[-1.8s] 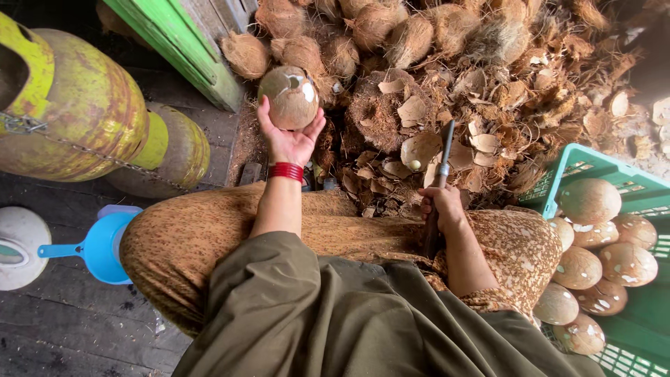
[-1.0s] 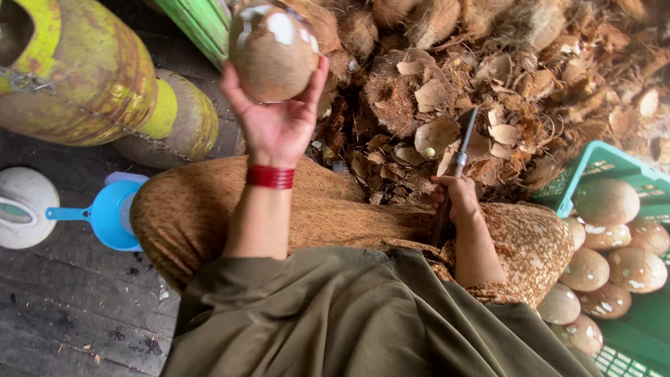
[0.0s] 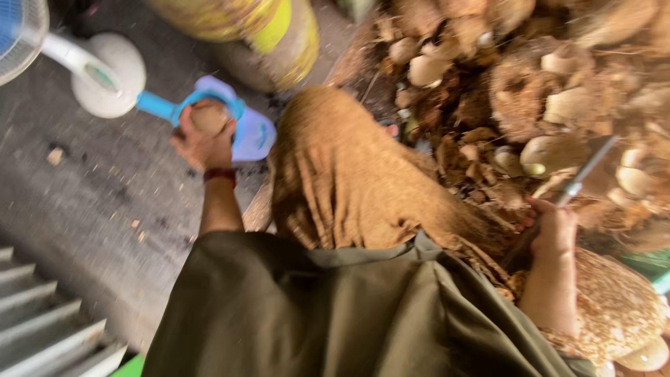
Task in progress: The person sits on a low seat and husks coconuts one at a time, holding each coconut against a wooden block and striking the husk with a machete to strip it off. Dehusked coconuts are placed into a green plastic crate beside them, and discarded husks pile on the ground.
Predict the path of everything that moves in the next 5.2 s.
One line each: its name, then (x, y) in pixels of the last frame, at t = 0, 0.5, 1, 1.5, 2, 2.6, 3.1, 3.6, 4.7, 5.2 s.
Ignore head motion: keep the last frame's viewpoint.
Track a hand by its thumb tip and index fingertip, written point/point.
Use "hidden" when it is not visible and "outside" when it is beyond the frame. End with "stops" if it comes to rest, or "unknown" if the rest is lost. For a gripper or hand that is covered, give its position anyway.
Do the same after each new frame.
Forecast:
smooth shelled coconut with white chips: (207, 118) (213, 126) (220, 137) stops
brown coconut with fibrous shell: (463, 5) (463, 5) (446, 20) (429, 52) (415, 104) (465, 86) (486, 123) (482, 126) (491, 124) (484, 132)
machete with dark wooden handle: (567, 194) (527, 207) (517, 222) (511, 216) (518, 198) (499, 202) (631, 192) (532, 184) (538, 183) (510, 182)
left hand: (230, 124)/(178, 106) outside (439, 49)/(476, 3) (427, 73)/(440, 23) (426, 98)/(407, 95) (468, 97)/(443, 63) (482, 156)/(498, 94) (476, 158)/(498, 98) (483, 159)/(497, 101) (486, 164)/(510, 113)
right hand: (529, 199)/(540, 203) (514, 225)/(522, 223) (500, 240)/(517, 240) (499, 236)/(511, 234) (502, 218)/(516, 214) (483, 214)/(486, 217) (574, 207)/(583, 212) (499, 202)/(508, 202) (508, 195)/(512, 198) (483, 197)/(491, 198)

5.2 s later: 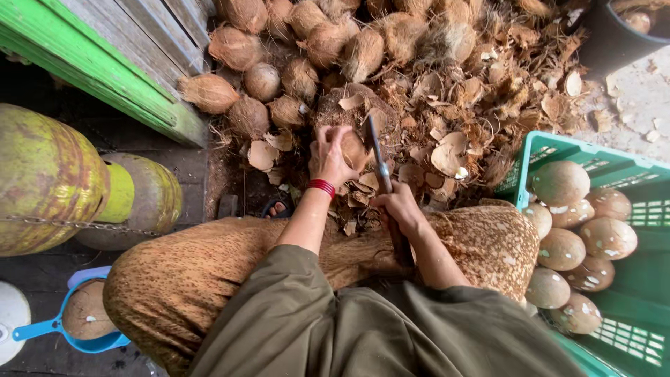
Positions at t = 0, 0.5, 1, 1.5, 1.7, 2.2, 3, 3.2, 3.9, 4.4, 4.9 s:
machete with dark wooden handle: (384, 178) (382, 185) (376, 190) (408, 174) (390, 183) (381, 184) (393, 171) (397, 177) (389, 186) (384, 176) (382, 184)
left hand: (364, 173)/(350, 128) (355, 171)/(343, 125) (349, 154)/(325, 132) (349, 164)/(327, 127) (356, 173)/(334, 124) (358, 174)/(343, 125) (361, 174)/(345, 125) (361, 173)/(346, 124) (357, 177)/(338, 128) (358, 172)/(334, 129) (356, 167)/(327, 128)
right hand: (375, 203)/(381, 199) (362, 207)/(368, 199) (368, 206)/(372, 201) (389, 194)/(394, 191) (374, 204)/(384, 200) (370, 204)/(374, 201) (380, 200)/(388, 199) (380, 193)/(385, 196) (381, 210)/(383, 210) (370, 195)/(376, 192) (370, 203)/(375, 202)

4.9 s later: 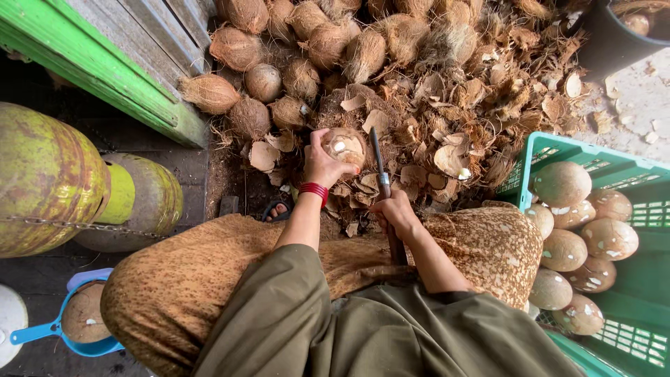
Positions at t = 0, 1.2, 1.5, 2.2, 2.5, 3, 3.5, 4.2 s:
machete with dark wooden handle: (384, 186) (384, 191) (386, 193) (403, 174) (383, 183) (386, 189) (381, 187) (381, 182)
left hand: (358, 169)/(329, 131) (361, 168)/(332, 132) (364, 180)/(342, 131) (365, 176)/(342, 129) (365, 176)/(346, 129) (365, 177)/(348, 131) (355, 179)/(335, 132) (360, 176)/(349, 127)
right hand: (372, 205)/(377, 204) (371, 207)/(378, 209) (372, 212)/(377, 208) (387, 193)/(392, 193) (373, 200)/(376, 196) (375, 209)/(379, 206) (374, 207)/(379, 204) (371, 195)/(375, 189)

